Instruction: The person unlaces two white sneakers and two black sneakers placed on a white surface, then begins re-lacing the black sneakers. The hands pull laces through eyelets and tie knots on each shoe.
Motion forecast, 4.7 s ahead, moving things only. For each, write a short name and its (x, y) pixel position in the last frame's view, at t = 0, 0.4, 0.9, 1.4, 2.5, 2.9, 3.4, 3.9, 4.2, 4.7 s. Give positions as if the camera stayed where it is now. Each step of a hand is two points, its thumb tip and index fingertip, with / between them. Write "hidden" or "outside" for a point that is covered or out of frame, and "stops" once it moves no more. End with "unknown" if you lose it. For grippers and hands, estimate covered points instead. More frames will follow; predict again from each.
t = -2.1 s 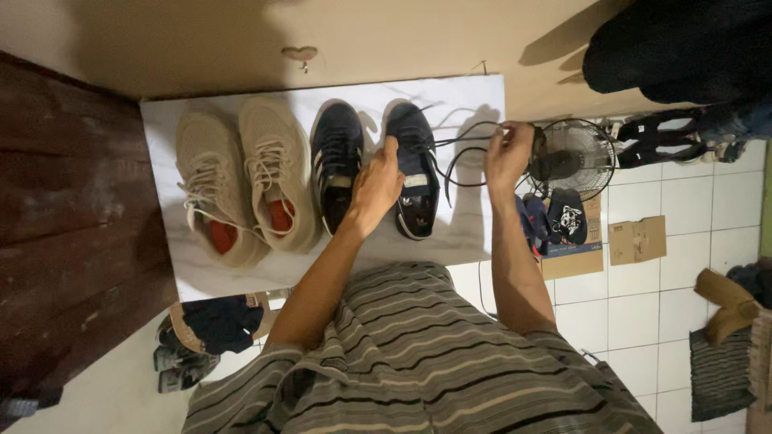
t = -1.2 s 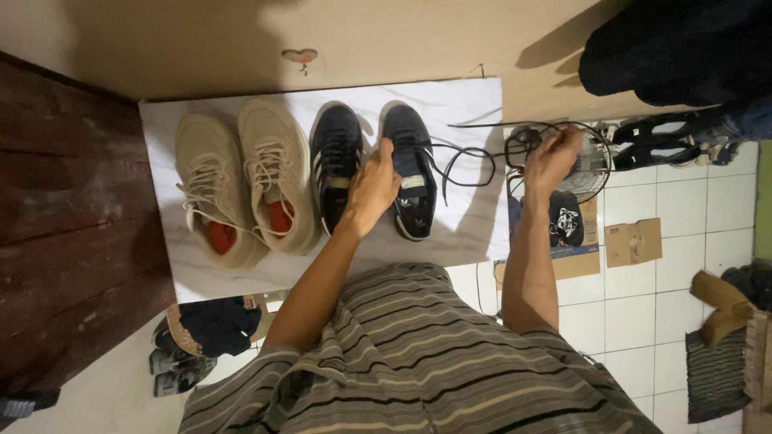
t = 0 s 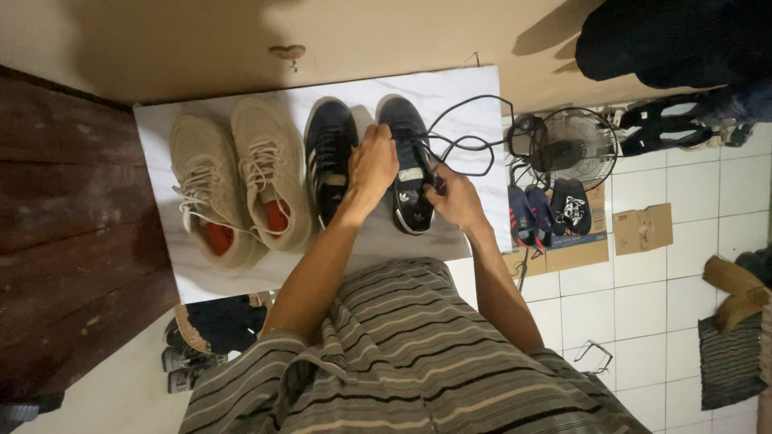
black shoelace: (455, 139) (449, 137) (442, 137) (441, 138) (435, 131) (400, 128) (423, 126) (401, 130) (409, 129) (408, 130)
left hand: (394, 140)/(386, 136) (374, 131)/(373, 117) (362, 126)/(364, 112) (376, 150)/(383, 138) (379, 150)/(381, 143) (281, 100)/(274, 92) (383, 147)/(381, 140) (289, 106)/(271, 84) (377, 137)/(367, 118) (399, 158)/(385, 132)
right hand: (427, 188)/(435, 179) (430, 187)/(438, 180) (430, 187)/(436, 180) (429, 188)/(437, 181) (428, 186)/(437, 178) (431, 184)/(440, 182) (429, 183)/(440, 181) (426, 182)/(438, 181) (439, 137)/(430, 148) (409, 137)/(411, 129)

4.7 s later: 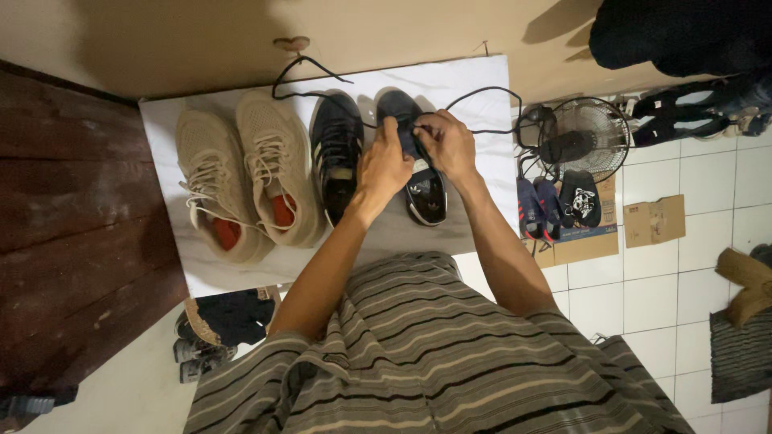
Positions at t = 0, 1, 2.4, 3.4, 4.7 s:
black shoelace: (416, 124) (421, 125) (431, 112) (455, 108) (484, 115)
right hand: (417, 132)/(419, 124) (422, 133)/(428, 128) (428, 126)/(435, 129) (495, 104)/(498, 107) (579, 102)/(567, 109)

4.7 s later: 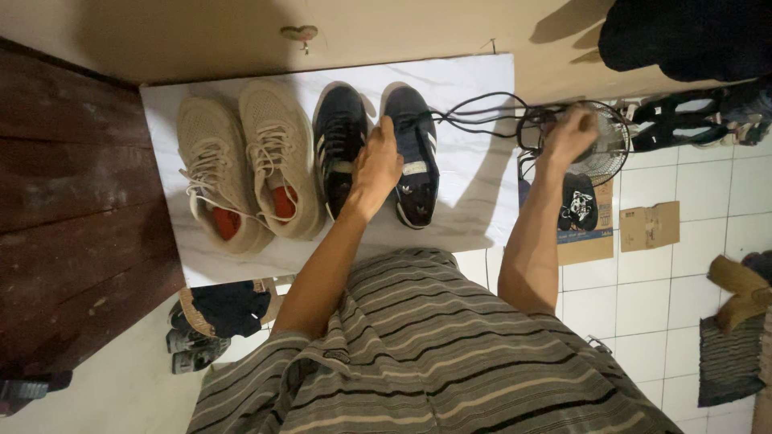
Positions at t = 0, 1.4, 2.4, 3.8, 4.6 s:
black shoelace: (486, 115) (471, 118) (472, 117) (467, 120) (446, 118)
left hand: (398, 155)/(387, 124) (393, 117)/(391, 106) (395, 125)/(387, 116) (376, 141)/(380, 127) (375, 141)/(393, 113)
right hand: (581, 104)/(569, 110) (420, 176)/(434, 159) (422, 177)/(433, 158) stops

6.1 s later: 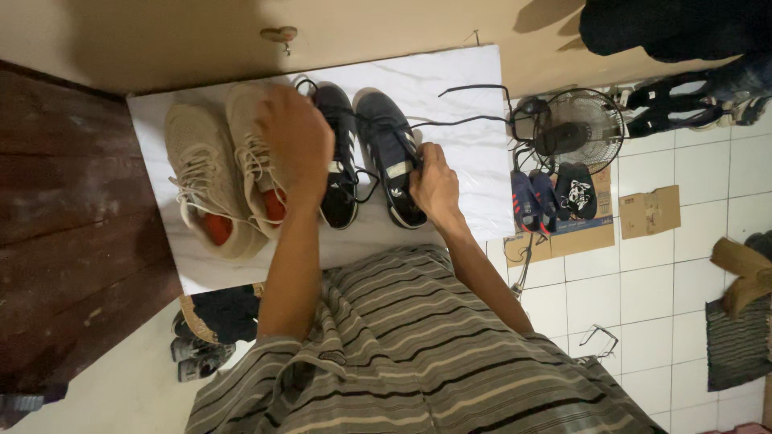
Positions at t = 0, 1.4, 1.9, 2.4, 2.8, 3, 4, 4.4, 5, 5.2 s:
black shoelace: (413, 125) (412, 118) (378, 94) (289, 29) (338, 79) (354, 72) (365, 72) (365, 78) (405, 79) (461, 79)
left hand: (315, 111)/(306, 99) (362, 98)/(367, 79) unknown
right hand: (419, 172)/(421, 153) (393, 158)/(425, 119) (395, 158)/(427, 119) (406, 125)/(411, 112) (419, 99)/(421, 93) (422, 91)/(429, 86) (407, 115)/(403, 98) (409, 99)/(400, 76) (429, 78)/(426, 70) (474, 78)/(469, 67)

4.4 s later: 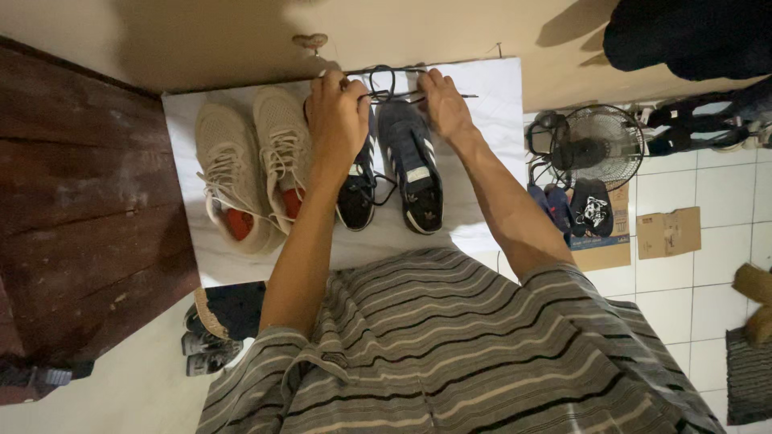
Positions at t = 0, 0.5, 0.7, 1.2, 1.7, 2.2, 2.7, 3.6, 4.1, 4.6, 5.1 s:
navy sneaker with white stripes: (411, 165) (411, 165) (411, 165) (411, 165) (420, 156) (430, 149) stops
black shoelace: (385, 84) (426, 88) (483, 90) (477, 144) stops
black shoelace: (372, 178) (372, 178) (372, 178) (372, 178) (372, 178) (372, 178) (358, 158) (360, 167) (358, 159) (355, 162) (348, 156)
left hand: (367, 99)/(363, 92) (415, 92)/(414, 80) (462, 106)/(465, 91) (353, 163)/(353, 136) (344, 164)/(344, 157) (362, 176)/(350, 154) (362, 180)/(352, 159) (361, 181)/(350, 161) stops
right hand: (425, 106)/(418, 84) (447, 86)/(445, 78) (493, 87)/(488, 76) (464, 131)/(477, 109) (443, 159)/(445, 131) (401, 163)/(404, 156) (391, 168)/(394, 163) (426, 152)/(414, 146) (398, 165)/(394, 157) stops

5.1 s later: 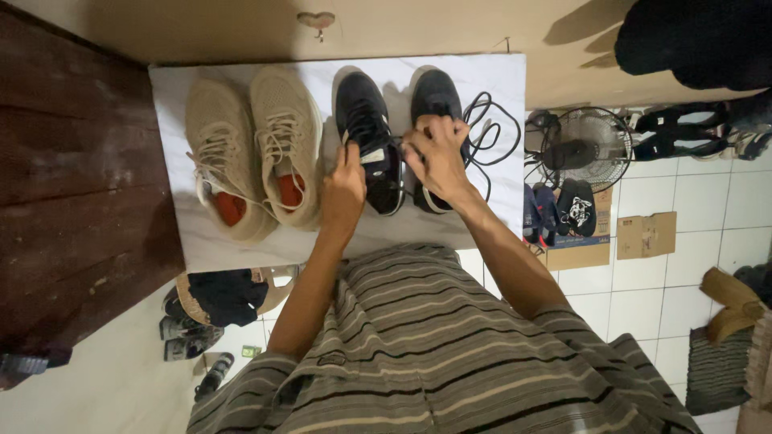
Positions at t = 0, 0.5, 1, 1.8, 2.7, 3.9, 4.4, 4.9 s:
black shoelace: (373, 130) (390, 136) (387, 134) (369, 130) (366, 129) (368, 130) (375, 126) (375, 128)
left hand: (358, 165)/(352, 145) (357, 164)/(354, 146) (356, 161)/(352, 143) (347, 135)/(340, 130) (359, 147)/(347, 155) (365, 164)/(353, 148) (359, 167)/(353, 146) (359, 167)/(352, 146)
right hand: (404, 153)/(405, 143) (420, 138)/(415, 119) (459, 117)/(460, 117) (397, 166)/(403, 162) (393, 166)/(399, 159) (381, 150)/(384, 147) (398, 134)/(401, 127) (399, 150)/(396, 144)

